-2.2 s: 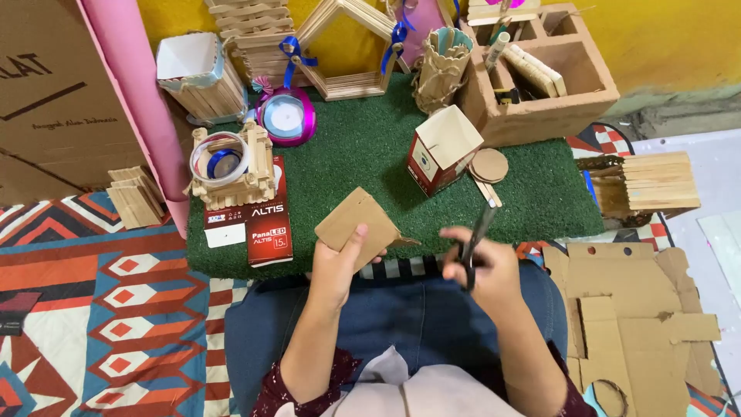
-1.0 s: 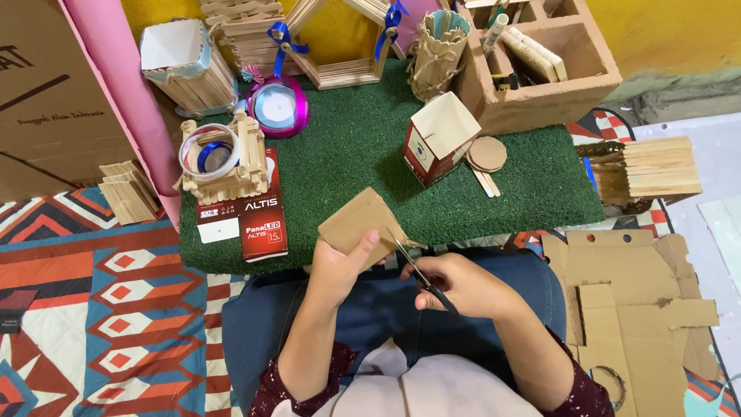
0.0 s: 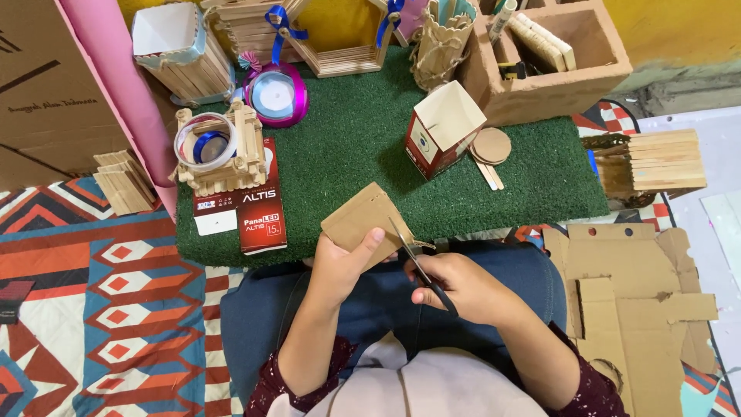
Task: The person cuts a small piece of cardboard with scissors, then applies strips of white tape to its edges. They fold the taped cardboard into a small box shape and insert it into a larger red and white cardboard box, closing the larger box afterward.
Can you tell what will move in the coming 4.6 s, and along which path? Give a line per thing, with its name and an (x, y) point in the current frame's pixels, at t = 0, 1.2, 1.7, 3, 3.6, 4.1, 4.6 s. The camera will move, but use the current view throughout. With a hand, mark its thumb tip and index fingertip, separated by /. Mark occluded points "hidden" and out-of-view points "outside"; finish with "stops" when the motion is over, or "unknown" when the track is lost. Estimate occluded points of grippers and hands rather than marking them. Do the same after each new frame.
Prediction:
small square cardboard piece: (365, 225) (372, 228) (377, 231) (392, 246) (392, 246) (391, 247) (376, 239)
black-handled scissors: (420, 269) (421, 270) (424, 273) (431, 277) (427, 272) (426, 271) (429, 287)
left hand: (389, 233)/(379, 218) (399, 243)/(388, 225) (401, 247)/(393, 228) (422, 265)/(414, 242) (420, 266)/(412, 242) (411, 261)/(407, 242) (397, 251)/(377, 231)
right hand: (404, 296)/(418, 290) (406, 298)/(417, 291) (406, 298)/(411, 290) (408, 303)/(435, 303) (405, 303)/(431, 301) (407, 296)/(422, 293) (409, 324)/(424, 294)

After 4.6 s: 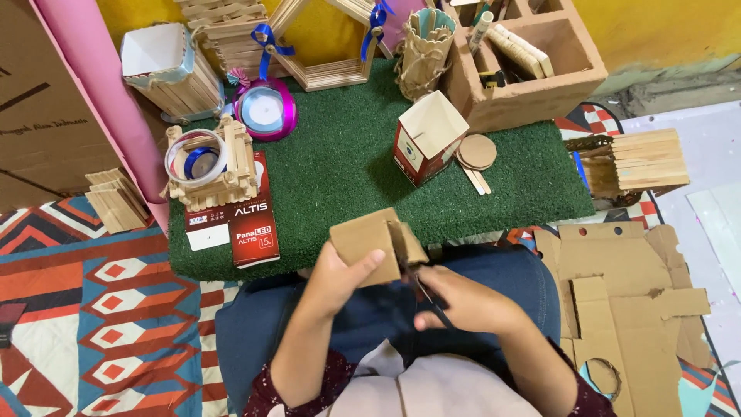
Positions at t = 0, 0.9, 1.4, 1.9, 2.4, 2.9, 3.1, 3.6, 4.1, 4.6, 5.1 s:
small square cardboard piece: (368, 244) (391, 235) (383, 240) (379, 239) (363, 241) (360, 238) (364, 238) (377, 242) stops
black-handled scissors: (421, 290) (449, 244) (459, 262) (451, 274) (439, 331) (441, 308) (439, 306) (440, 287) stops
left hand: (389, 255)/(369, 237) (360, 222)/(365, 220) (387, 240)/(379, 234) (389, 242)/(381, 233) (368, 247)/(373, 234) (367, 249)/(360, 232) (372, 248)/(362, 231) (390, 255)/(383, 239) (393, 253)/(386, 252) stops
right hand: (402, 328)/(417, 297) (411, 254)/(423, 234) (410, 261)/(432, 244) (412, 269)/(429, 239) (437, 385)/(426, 341) (435, 355)/(434, 323) (430, 344)/(429, 320) (426, 317)/(423, 297) (422, 317)/(442, 305) (420, 320)/(433, 308) (419, 315)/(434, 307)

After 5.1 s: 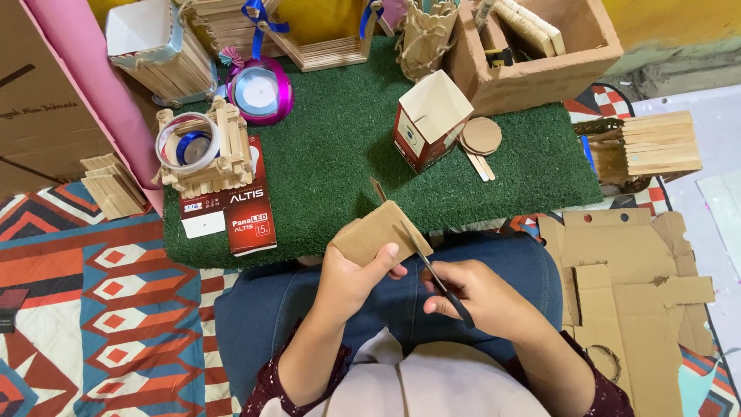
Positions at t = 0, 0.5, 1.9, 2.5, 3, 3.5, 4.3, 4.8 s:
small square cardboard piece: (375, 236) (379, 240) (380, 248) (386, 250) (382, 250) (380, 246) (376, 219) (375, 205)
black-handled scissors: (435, 278) (435, 279) (430, 283) (436, 286) (429, 273) (424, 268) (417, 236) (414, 219)
left hand: (396, 247)/(390, 243) (399, 254)/(393, 248) (404, 263)/(397, 257) (409, 265)/(401, 260) (404, 264)/(398, 255) (402, 259)/(399, 243) (401, 236)/(399, 240) (394, 219)/(393, 224)
right hand: (419, 307)/(434, 299) (417, 311)/(427, 295) (408, 317)/(418, 300) (411, 323)/(427, 303) (406, 311)/(426, 298) (392, 294)/(410, 284) (394, 270)/(413, 262) (390, 250)/(405, 242)

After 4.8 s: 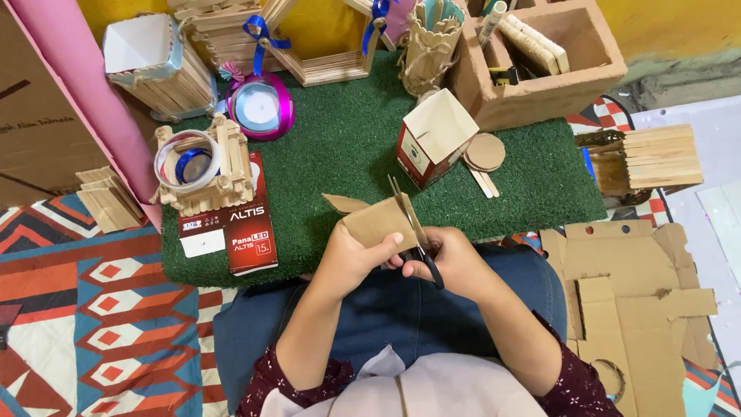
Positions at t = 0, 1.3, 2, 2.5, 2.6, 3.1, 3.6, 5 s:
small square cardboard piece: (380, 226) (380, 236) (381, 235) (385, 238) (387, 241) (395, 255) (374, 224) (346, 220)
black-handled scissors: (418, 239) (421, 253) (420, 247) (424, 251) (425, 253) (433, 239) (467, 240) (549, 190)
cardboard offcut strip: hidden hidden hidden hidden hidden (386, 221) (428, 216) (421, 232)
left hand: (399, 240)/(398, 245) (404, 251)/(401, 255) (398, 251)/(398, 247) (401, 253)/(400, 249) (404, 255)/(401, 254) (417, 274)/(413, 256) (370, 246)/(375, 222) (340, 232)/(354, 216)
right hand: (395, 271)/(409, 261) (396, 286)/(415, 277) (391, 277)/(414, 273) (388, 278)/(407, 271) (386, 280)/(402, 272) (405, 265)/(423, 268) (448, 266)/(454, 263) (445, 245)/(447, 240)

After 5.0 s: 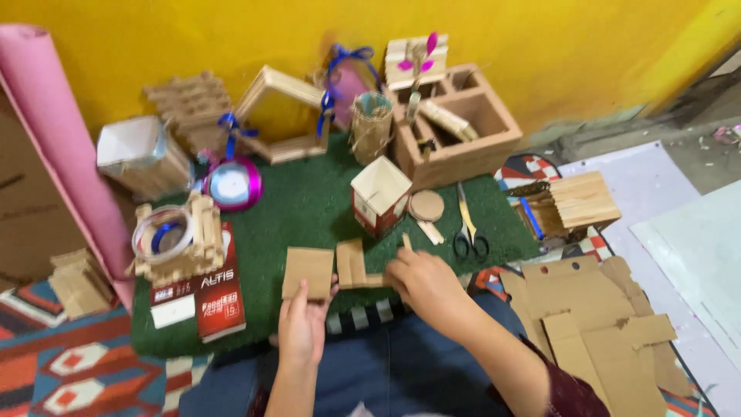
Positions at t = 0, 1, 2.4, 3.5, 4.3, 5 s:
small square cardboard piece: (308, 272) (299, 266) (317, 257) hidden hidden hidden
cardboard offcut strip: (370, 273) (472, 210) stops
open red and white box: (380, 197) (380, 197) (380, 197) (325, 229) stops
left hand: (302, 283)/(315, 268) (294, 276)/(295, 265) (314, 263)/(299, 241) (315, 281)/(282, 226) (317, 280)/(289, 231) (318, 280)/(290, 232)
right hand: (392, 283)/(394, 279) (469, 255)/(470, 246) (413, 241)/(435, 200) (339, 249)/(329, 177) (344, 265)/(326, 212) (346, 269)/(333, 227)

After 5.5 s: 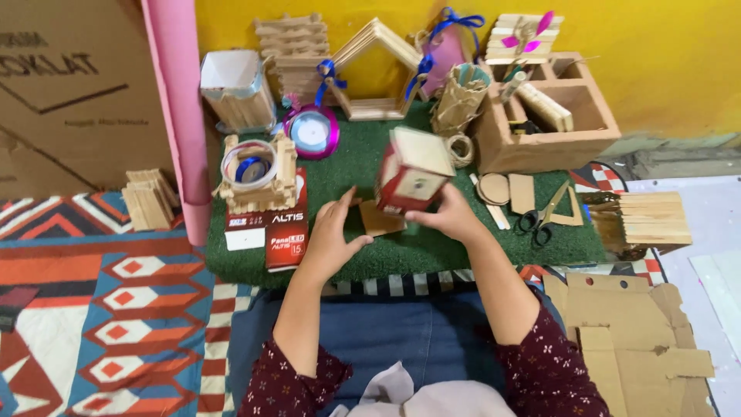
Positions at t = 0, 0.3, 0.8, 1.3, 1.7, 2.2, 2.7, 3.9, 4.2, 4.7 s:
small square cardboard piece: (380, 217) (379, 212) (355, 192) (382, 230) (387, 244) (381, 229) stops
open red and white box: (413, 173) (454, 177) (446, 182) (445, 183) (447, 185) (437, 184) stops
white tape roll: (249, 164) (249, 164) (249, 164) (249, 164) (249, 164) (249, 164) (249, 164) (253, 167) (384, 243) (410, 272)
left hand: (370, 243)/(353, 188) (369, 237)/(355, 194) (345, 208)/(347, 208) (368, 223)/(370, 226) (363, 227)/(362, 232) (408, 247)/(388, 217) (407, 246)/(389, 209) (259, 188)/(252, 174) (395, 274)/(397, 260) (377, 277)/(396, 279)
right hand: (407, 222)/(415, 184) (438, 219)/(465, 176) (432, 221)/(466, 178) (430, 222)/(465, 179) (431, 225)/(467, 181) (434, 228)/(464, 170) (575, 147)/(576, 125) (498, 244)/(496, 237) (443, 267)/(436, 255) (432, 271)/(426, 249)

